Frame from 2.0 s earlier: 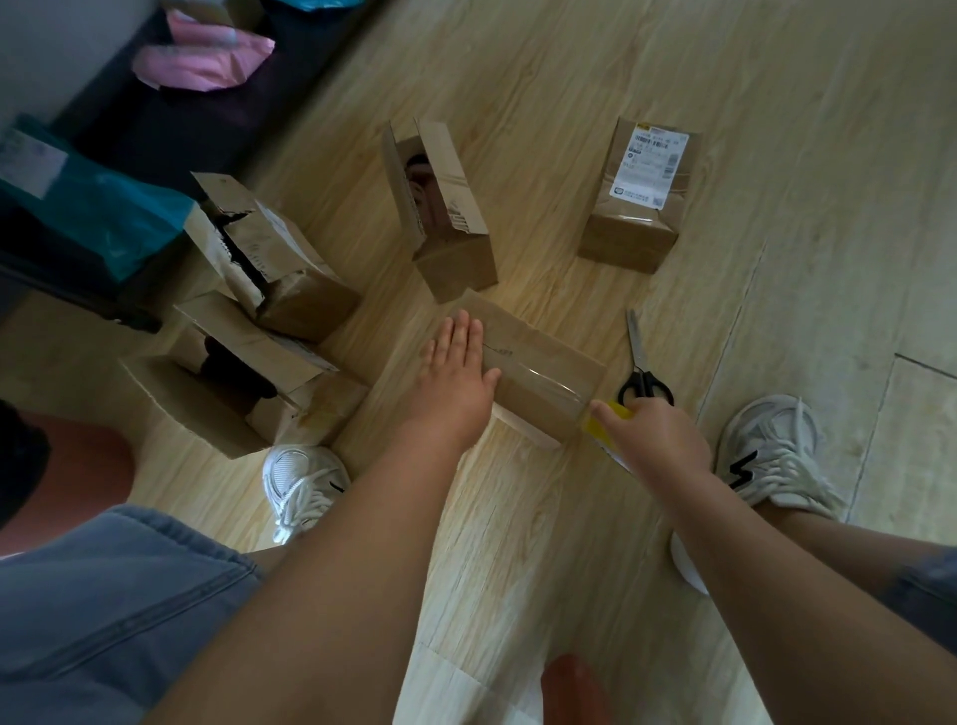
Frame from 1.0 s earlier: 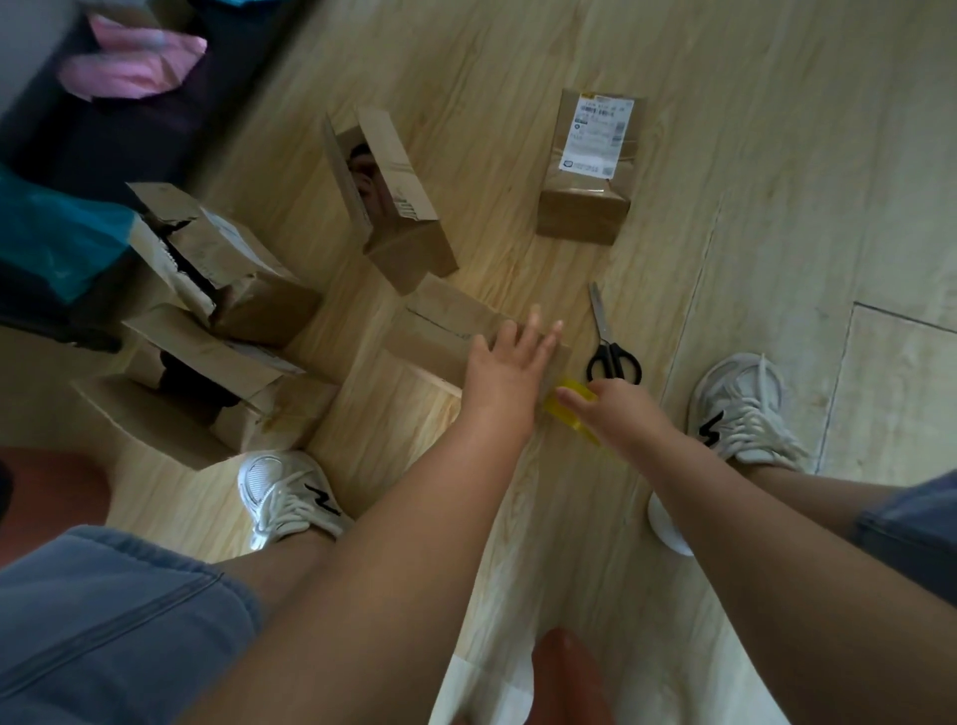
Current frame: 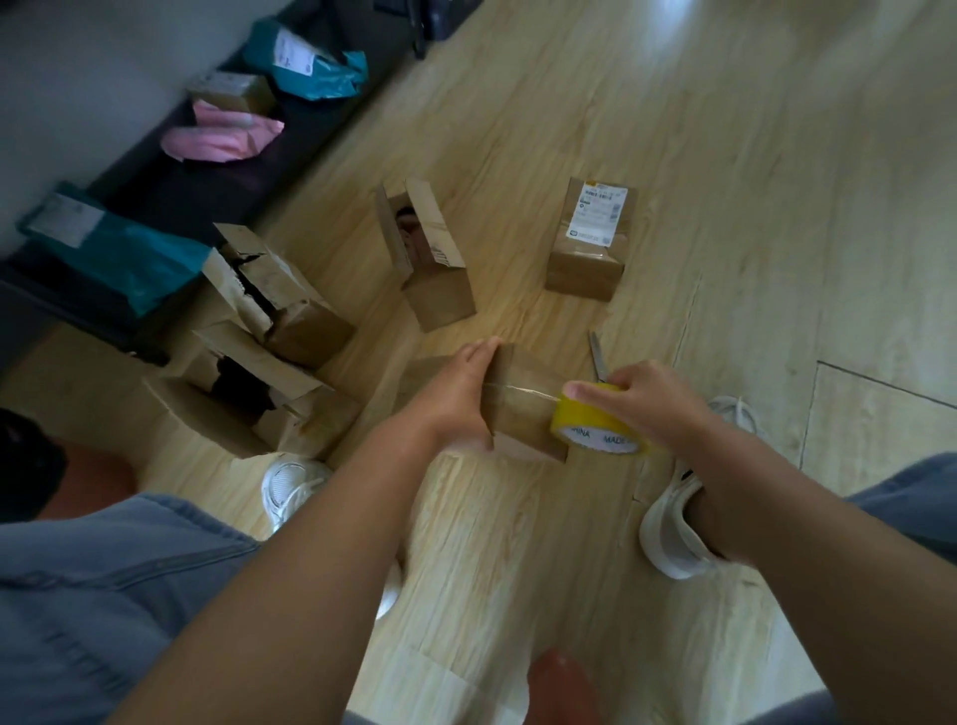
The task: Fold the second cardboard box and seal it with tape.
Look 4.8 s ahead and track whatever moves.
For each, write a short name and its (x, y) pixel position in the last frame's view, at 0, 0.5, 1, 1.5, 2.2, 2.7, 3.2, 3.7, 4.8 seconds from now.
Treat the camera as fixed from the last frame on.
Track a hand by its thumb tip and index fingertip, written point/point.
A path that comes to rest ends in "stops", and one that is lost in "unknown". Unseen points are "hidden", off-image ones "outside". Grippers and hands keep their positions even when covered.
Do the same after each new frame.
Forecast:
small brown cardboard box: (490, 401) (498, 396) (471, 405) (460, 403) (464, 405) (464, 410) (467, 406) (479, 398) (461, 382)
yellow tape roll: (598, 420) (565, 363) (513, 381) (480, 384) (484, 382) (483, 385) (532, 401) (571, 437) (551, 437)
left hand: (493, 448)/(493, 333) (485, 434)/(468, 334) (444, 384)/(437, 360) (416, 374)/(426, 362) (426, 352)/(429, 367) (422, 411)/(432, 350) (457, 405)/(434, 354) (446, 405)/(435, 356) (482, 432)/(523, 350)
right hand: (563, 384)/(625, 408) (542, 322)/(596, 351) (481, 326)/(532, 359) (458, 352)/(504, 377) (452, 350)/(501, 383) (452, 349)/(496, 382) (481, 359)/(539, 384) (529, 408)/(580, 435) (521, 411)/(558, 435)

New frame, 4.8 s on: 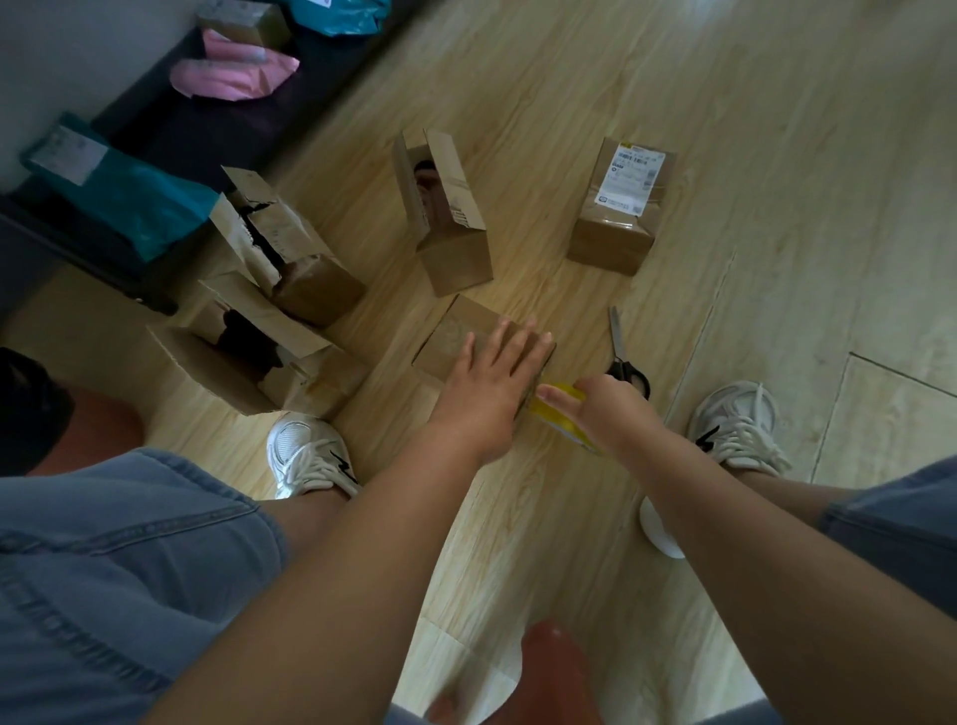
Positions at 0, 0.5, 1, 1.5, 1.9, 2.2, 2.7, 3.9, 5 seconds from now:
small brown cardboard box: (476, 351) (478, 341) (533, 365) (526, 380) (531, 379) (522, 379) (532, 376) (544, 383) (505, 354)
yellow tape roll: (565, 414) (571, 375) (553, 334) (493, 327) (493, 325) (535, 350) (580, 371) (632, 471) (591, 401)
left hand: (494, 404)/(543, 322) (498, 401)/(531, 285) (497, 389)/(493, 281) (456, 354)/(455, 336) (473, 354)/(465, 329) (472, 346)/(453, 325) (484, 348)/(468, 328) (490, 348)/(476, 335) (481, 362)/(477, 320)
right hand: (536, 385)/(572, 412) (560, 351)/(592, 385) (537, 297)/(587, 339) (463, 279)/(506, 319) (469, 279)/(508, 319) (492, 300)/(545, 326) (543, 341)/(603, 360) (589, 411)/(628, 443) (556, 371)/(588, 378)

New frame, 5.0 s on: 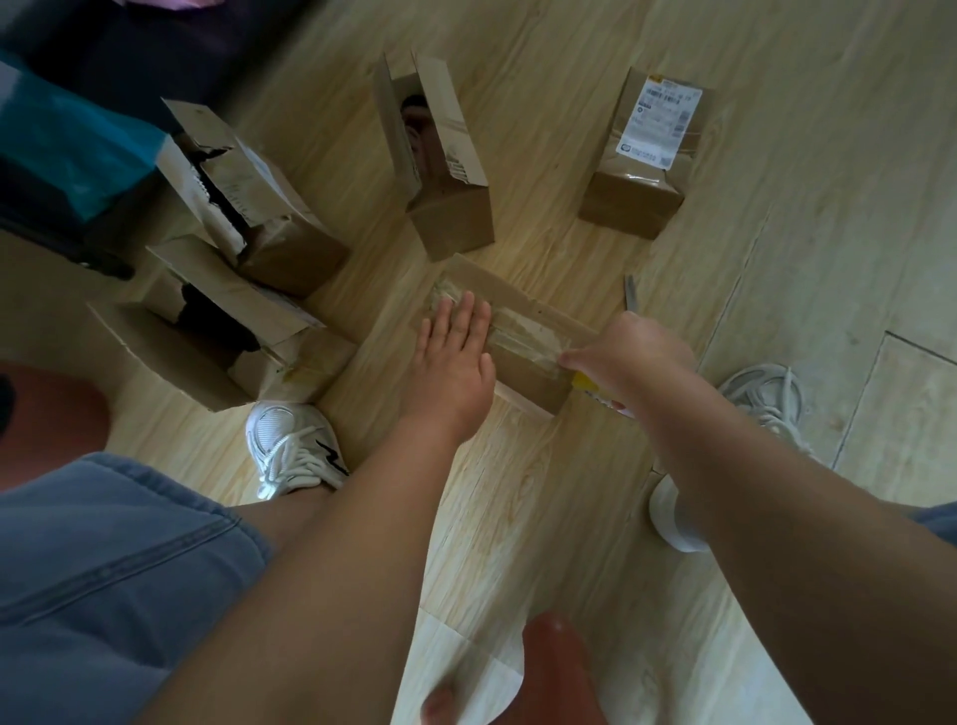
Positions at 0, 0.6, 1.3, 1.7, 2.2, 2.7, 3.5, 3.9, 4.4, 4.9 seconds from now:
small brown cardboard box: (508, 336) (503, 325) (504, 328) (514, 332) (514, 330) (497, 319) (488, 322) (501, 343) (513, 356) (538, 369)
yellow tape roll: (606, 392) (621, 385) (616, 398) (614, 400) (610, 396) (611, 392) (614, 383) (637, 397) (646, 373) (673, 386)
left hand: (481, 346)/(476, 296) (517, 357)/(528, 307) (504, 394)/(562, 336) (489, 309)/(460, 258) (504, 310)/(477, 259) (567, 329)/(561, 281) (538, 398)/(584, 296) (549, 413)/(592, 284) (550, 417)/(547, 264) (547, 409)/(534, 261)
right hand: (566, 357)/(603, 366) (559, 349)/(601, 372) (581, 367)/(609, 398) (590, 369)/(621, 385) (587, 368)/(615, 386) (608, 347)/(612, 393) (617, 322)/(635, 386) (658, 352)/(667, 343) (666, 308)/(673, 369) (678, 317)/(721, 376)

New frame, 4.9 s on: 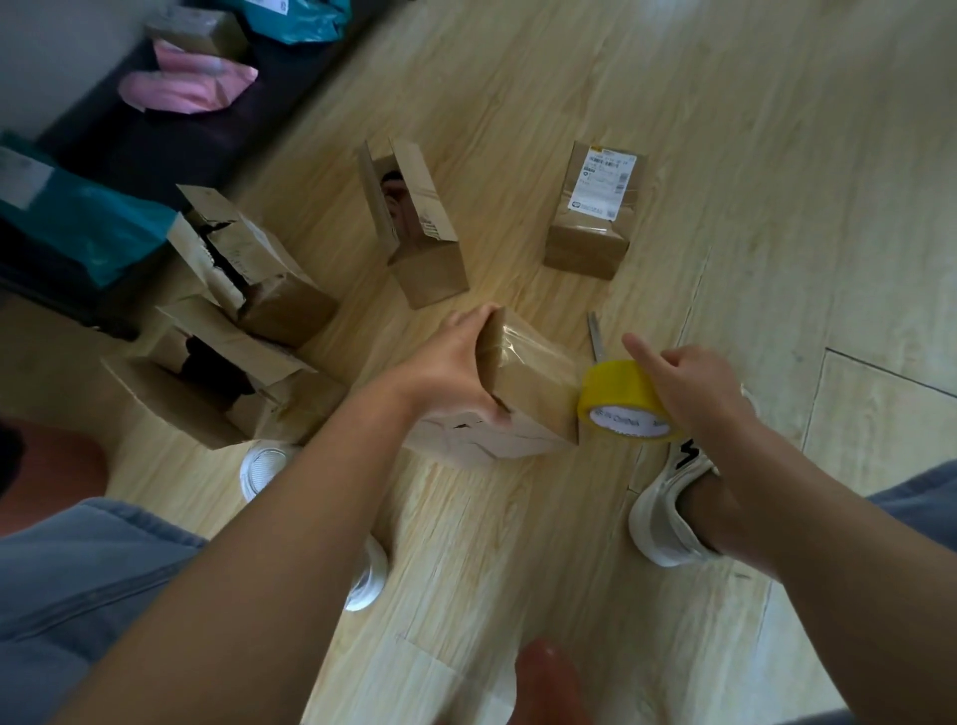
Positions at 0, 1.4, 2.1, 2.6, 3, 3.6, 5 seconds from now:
small brown cardboard box: (505, 392) (491, 358) (489, 361) (493, 360) (483, 354) (480, 354) (516, 339)
yellow tape roll: (627, 401) (572, 391) (577, 376) (575, 381) (577, 382) (580, 384) (591, 284)
left hand: (514, 425)/(496, 300) (476, 373)/(432, 319) (467, 363)/(428, 320) (482, 362)/(465, 312) (514, 383)/(508, 332) (530, 415)/(531, 329) (547, 375)/(462, 284)
right hand: (624, 340)/(665, 389) (560, 336)/(591, 389) (544, 348)/(590, 377) (541, 352)/(583, 385) (539, 352)/(570, 377) (552, 350)/(574, 356) (561, 279)/(615, 231)

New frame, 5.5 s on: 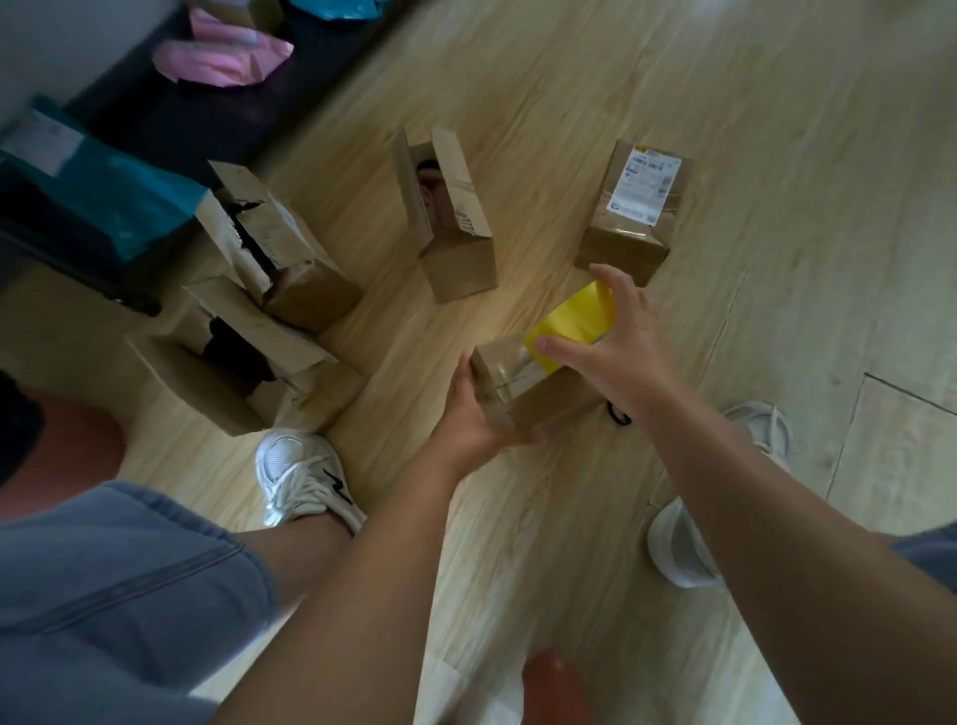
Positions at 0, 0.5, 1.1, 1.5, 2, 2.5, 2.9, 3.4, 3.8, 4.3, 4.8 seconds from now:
small brown cardboard box: (535, 381) (554, 407) (567, 404) (528, 348) (533, 332) stops
yellow tape roll: (571, 324) (556, 363) (562, 372) (517, 336) (520, 320) (508, 321) (512, 323) (514, 318) (507, 319) (501, 310) (502, 310)
black-handled scissors: (618, 411) (618, 411) (618, 411) (618, 411) (618, 411) (618, 411) (648, 347) (635, 342) (661, 331) (669, 433) (558, 400)
left hand: (547, 431)/(465, 350) (509, 414)/(495, 396) (519, 424)/(505, 408) (514, 396)/(489, 399) (532, 378)/(497, 359) (533, 367)/(529, 345) (532, 362)/(530, 345) (534, 362)/(530, 346) (518, 352)/(514, 343) (503, 347)/(492, 322) (494, 351)/(495, 322)
right hand: (538, 340)/(591, 261) (527, 370)/(588, 290) (552, 377)/(604, 361) (512, 343)/(531, 318) (523, 325)/(534, 302) (629, 343)/(635, 344) (635, 395)/(647, 402) (633, 399)/(646, 408) (619, 368)/(648, 377) (614, 435)/(657, 403) (552, 407)/(580, 365)

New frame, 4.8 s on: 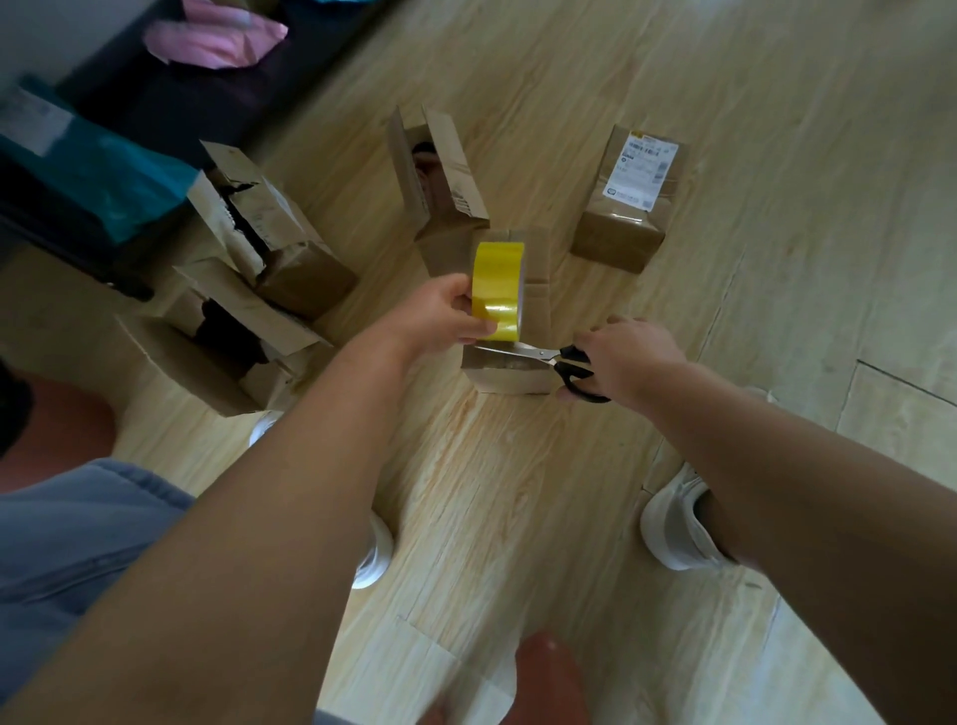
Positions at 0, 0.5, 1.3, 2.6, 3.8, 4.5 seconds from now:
small brown cardboard box: (508, 311) (508, 311) (508, 311) (508, 311) (557, 301) (531, 282)
yellow tape roll: (498, 290) (502, 289) (498, 256) (538, 265) (538, 274) (612, 271)
black-handled scissors: (550, 357) (554, 363) (580, 346) (626, 371) hidden (616, 371)
left hand: (489, 331)/(491, 302) (493, 331)/(494, 301) (502, 306)/(495, 274) (535, 310)/(535, 287) (531, 321)/(535, 301) (591, 321)/(602, 293)
right hand: (547, 389)/(575, 347) (549, 386)/(600, 378) (563, 377)/(611, 351) (624, 379)/(632, 412) (569, 356)/(578, 309) (610, 263)/(605, 262)

